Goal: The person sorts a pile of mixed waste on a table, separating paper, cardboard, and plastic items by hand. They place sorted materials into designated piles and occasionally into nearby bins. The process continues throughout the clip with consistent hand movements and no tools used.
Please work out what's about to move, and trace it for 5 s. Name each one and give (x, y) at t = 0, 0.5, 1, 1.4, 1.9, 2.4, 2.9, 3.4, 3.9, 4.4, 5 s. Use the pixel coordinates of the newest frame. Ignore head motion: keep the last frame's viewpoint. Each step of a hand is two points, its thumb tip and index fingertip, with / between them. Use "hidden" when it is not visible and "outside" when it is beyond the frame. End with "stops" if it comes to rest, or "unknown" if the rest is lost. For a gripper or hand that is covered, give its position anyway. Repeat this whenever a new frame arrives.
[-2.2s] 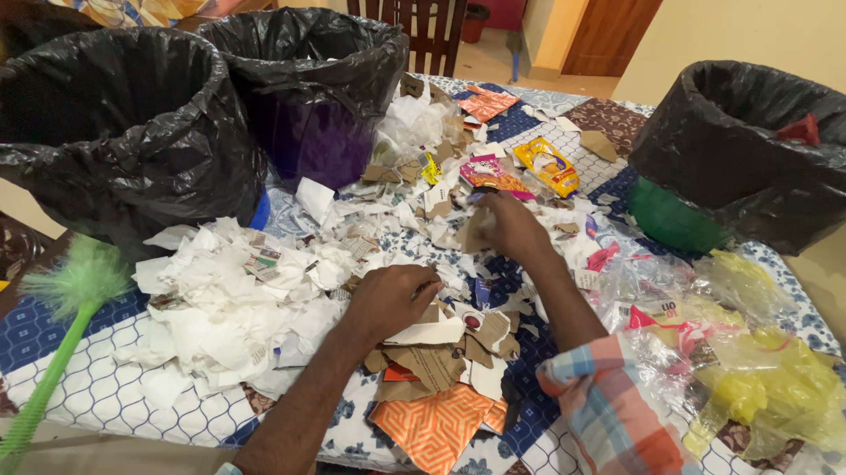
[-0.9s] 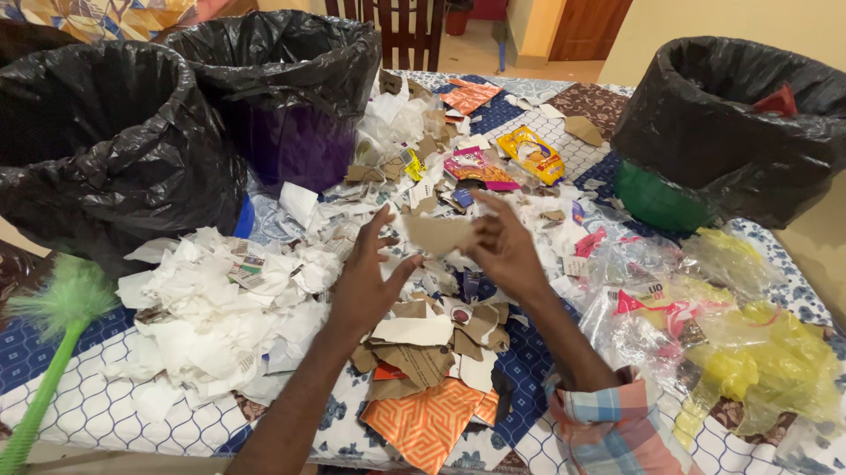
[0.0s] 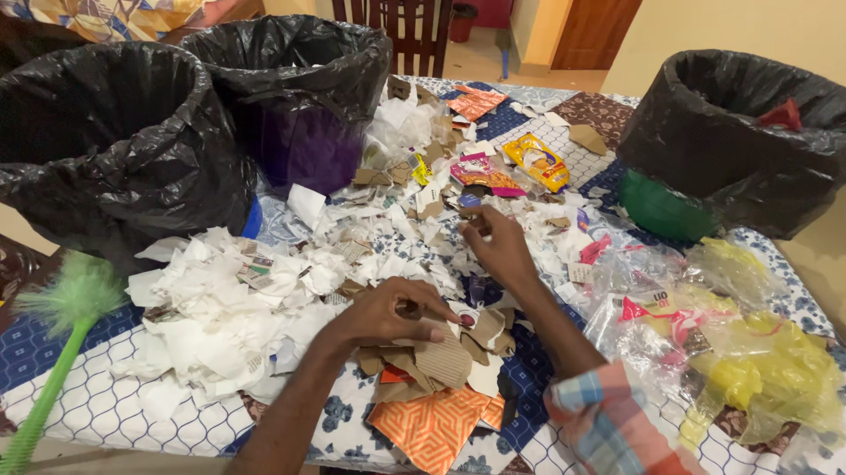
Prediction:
white printed cardboard piece: (428, 201) (421, 199) (439, 182) (469, 181) (408, 258) (438, 318) (442, 324) (438, 348) stops
pale cardboard scrap: hidden hidden hidden hidden hidden hidden (421, 227) (423, 227) (438, 269) (450, 307) hidden
left hand: (440, 340)/(450, 319) (418, 266)/(409, 273) (421, 266)/(414, 274) (416, 259)/(414, 257) (410, 257)/(407, 243) (441, 331)/(449, 290) (447, 310)/(428, 323) (444, 309)/(443, 302) (405, 248)/(408, 245) (442, 339)/(432, 307) (446, 352)/(435, 310)
right hand: (462, 226)/(465, 211) (418, 216)/(430, 183) (456, 196)/(450, 183) (478, 200)/(479, 193) (448, 261)/(446, 259) (495, 230)/(500, 217) (436, 237)/(450, 230) (444, 232)/(444, 229) (467, 266)/(465, 264) (446, 294)/(433, 290) (459, 216)/(451, 195)

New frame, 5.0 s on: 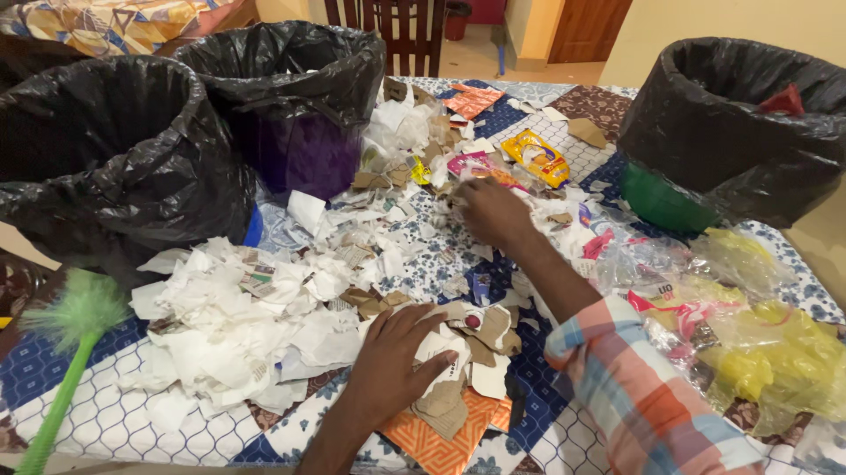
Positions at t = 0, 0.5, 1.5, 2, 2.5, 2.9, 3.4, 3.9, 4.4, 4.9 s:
stack of brown, white and orange cardboard scraps: (447, 381) (447, 381) (447, 381) (447, 381) (447, 381) (447, 381) (447, 381) (460, 377) (509, 327) (550, 288)
bunch of small white paper scraps: (460, 227) (555, 208) stops
left hand: (451, 357)/(439, 315) (450, 358)/(433, 321) (452, 358)/(441, 316) (452, 358)/(441, 317) (452, 355)/(442, 314) (454, 355)/(443, 314) (356, 345)/(350, 314) (449, 407)/(388, 369) (497, 331)/(445, 297) (519, 264)/(510, 243)
right hand: (461, 219)/(452, 199) (367, 266)/(344, 247) (413, 286)/(396, 267) (481, 271)/(462, 267) (473, 278)/(458, 256) (539, 288)/(518, 283) (548, 277)/(539, 244) (442, 377)/(448, 292) (488, 313)/(488, 272) (553, 269)/(574, 242)

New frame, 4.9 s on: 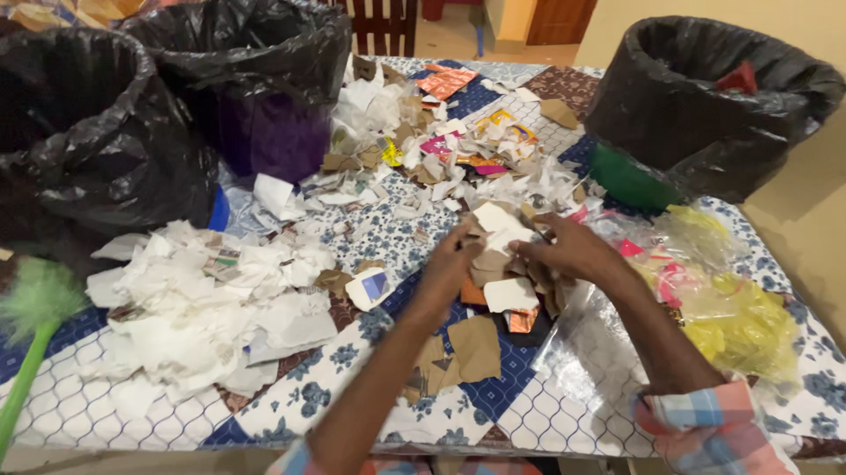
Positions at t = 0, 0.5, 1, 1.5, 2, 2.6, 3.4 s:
white card scrap with blue patch: (371, 286) (342, 280) (405, 260) (511, 215) (511, 215) (511, 215) hidden
flat tan cardboard pieces: (452, 359) (452, 359) (452, 359) (452, 359) (477, 344) (466, 341) hidden
left hand: (483, 242)/(475, 222) (327, 319)/(323, 274) (332, 299)/(306, 275) (318, 294)/(325, 272) (325, 305)/(333, 274) (328, 296)/(328, 270) (84, 220)/outside
right hand: (517, 247)/(539, 219) (332, 294)/(336, 257) (422, 274)/(409, 261) (406, 284)/(393, 237) (397, 392)/(392, 362) (434, 331)/(423, 285) (446, 313)/(436, 281)

